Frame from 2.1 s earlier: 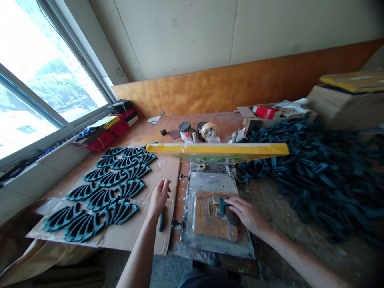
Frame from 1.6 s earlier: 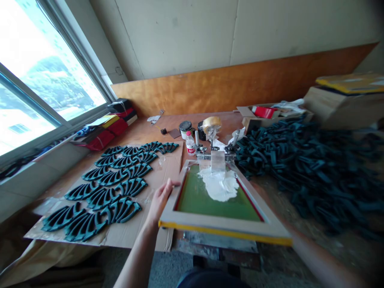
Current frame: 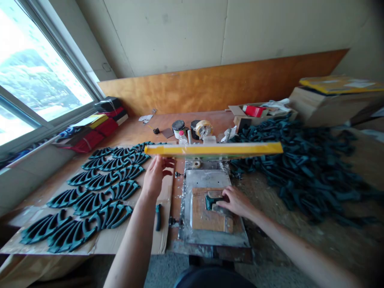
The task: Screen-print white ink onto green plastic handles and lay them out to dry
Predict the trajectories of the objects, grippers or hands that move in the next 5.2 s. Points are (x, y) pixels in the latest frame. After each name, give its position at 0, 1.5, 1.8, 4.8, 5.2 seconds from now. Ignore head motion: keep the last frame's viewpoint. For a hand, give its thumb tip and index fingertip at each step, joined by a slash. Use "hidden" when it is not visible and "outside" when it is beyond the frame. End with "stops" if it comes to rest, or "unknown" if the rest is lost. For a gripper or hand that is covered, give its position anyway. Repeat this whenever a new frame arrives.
yellow-edged screen printing frame: (211, 151) (211, 149) (207, 205) (212, 149) (209, 194)
green plastic handle: (215, 201) hidden (141, 224) stops
left hand: (160, 155)/(168, 157) (159, 152)/(170, 157) (168, 192)/(174, 190) (158, 161)/(166, 162) (164, 184)/(173, 186)
right hand: (222, 196)/(226, 194) (216, 204)/(209, 200) unknown

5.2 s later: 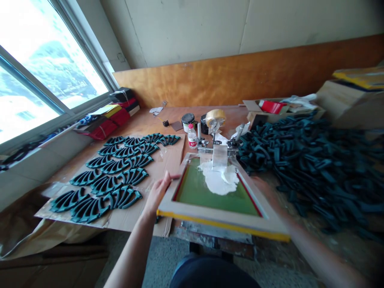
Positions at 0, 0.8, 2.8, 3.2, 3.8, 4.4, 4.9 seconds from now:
yellow-edged screen printing frame: (216, 188) (210, 199) (233, 142) (233, 142) (214, 200) stops
small squeegee: (220, 156) (215, 193) hidden hidden (221, 163) (220, 206) (218, 176)
left hand: (172, 174)/(180, 176) (183, 199)/(181, 192) unknown
right hand: (244, 182)/(239, 180) (224, 197)/(221, 202) unknown

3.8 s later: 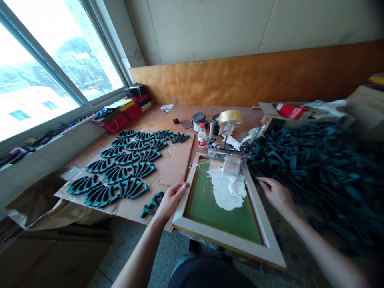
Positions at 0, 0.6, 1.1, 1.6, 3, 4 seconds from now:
yellow-edged screen printing frame: (223, 202) (219, 200) (219, 201) (244, 146) (224, 144) (224, 144)
small squeegee: (232, 166) (228, 209) (228, 178) hidden hidden hidden
green plastic handle: (152, 206) (152, 206) (152, 206) (152, 206) (152, 206) (157, 200)
green plastic handle: hidden hidden hidden (230, 200) (144, 217) (144, 215)
left hand: (185, 179)/(190, 181) (189, 198)/(187, 190) (190, 196)/(186, 187) (181, 139)/(190, 146) (148, 212)/(151, 220) (171, 205)/(162, 201)
right hand: (257, 186)/(251, 184) (234, 207)/(232, 211) (227, 184)/(223, 174) (248, 188)/(252, 190) (226, 218)/(222, 211) (230, 220)/(225, 214)

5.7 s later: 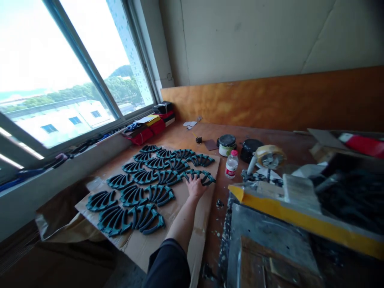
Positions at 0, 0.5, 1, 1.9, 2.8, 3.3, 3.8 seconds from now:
yellow-edged screen printing frame: (306, 214) (306, 214) (306, 214) outside (268, 281) (273, 285) (348, 239)
small squeegee: (300, 192) (300, 192) (300, 192) (300, 192) outside outside (316, 200)
green plastic handle: hidden hidden outside hidden hidden hidden (204, 260)

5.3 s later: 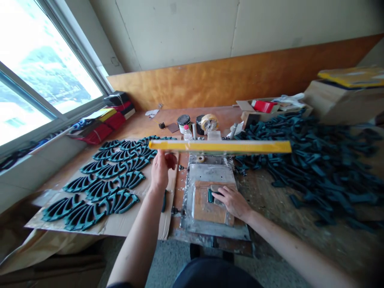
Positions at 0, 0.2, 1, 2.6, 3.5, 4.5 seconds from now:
yellow-edged screen printing frame: (217, 149) (213, 197) (210, 197) (221, 142) (213, 195) (208, 196)
small squeegee: (214, 136) (214, 136) (212, 197) hidden (213, 160) (218, 192)
green plastic handle: (215, 195) hidden hidden hidden hidden (158, 202)
left hand: (158, 147)/(174, 153) (173, 186)/(177, 185) (181, 198)/(180, 193) unknown
right hand: (223, 198)/(213, 195) (239, 181)/(235, 179) (221, 197)/(215, 199) (295, 197)/(294, 200) (239, 181)/(232, 178) (218, 196)/(215, 195)

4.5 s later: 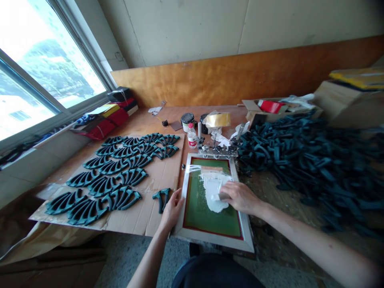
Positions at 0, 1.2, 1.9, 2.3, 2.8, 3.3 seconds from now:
yellow-edged screen printing frame: (212, 197) (232, 138) (232, 138) (230, 149) (213, 199) (212, 196)
small squeegee: (224, 194) hidden hidden (221, 137) (216, 174) (215, 192)
green plastic handle: hidden (159, 198) hidden hidden (154, 205) (154, 205)
green plastic handle: hidden hidden (233, 194) (219, 196) hidden hidden
left hand: (184, 197)/(181, 191) (167, 198)/(169, 206) (165, 175)/(168, 178) (165, 146)/(179, 158) (185, 198)/(182, 190) (185, 198)/(184, 192)
right hand: (223, 197)/(220, 197) (264, 180)/(260, 182) (238, 192)/(234, 189) (229, 199)/(221, 195) (218, 180)/(217, 175) (224, 197)/(220, 201)

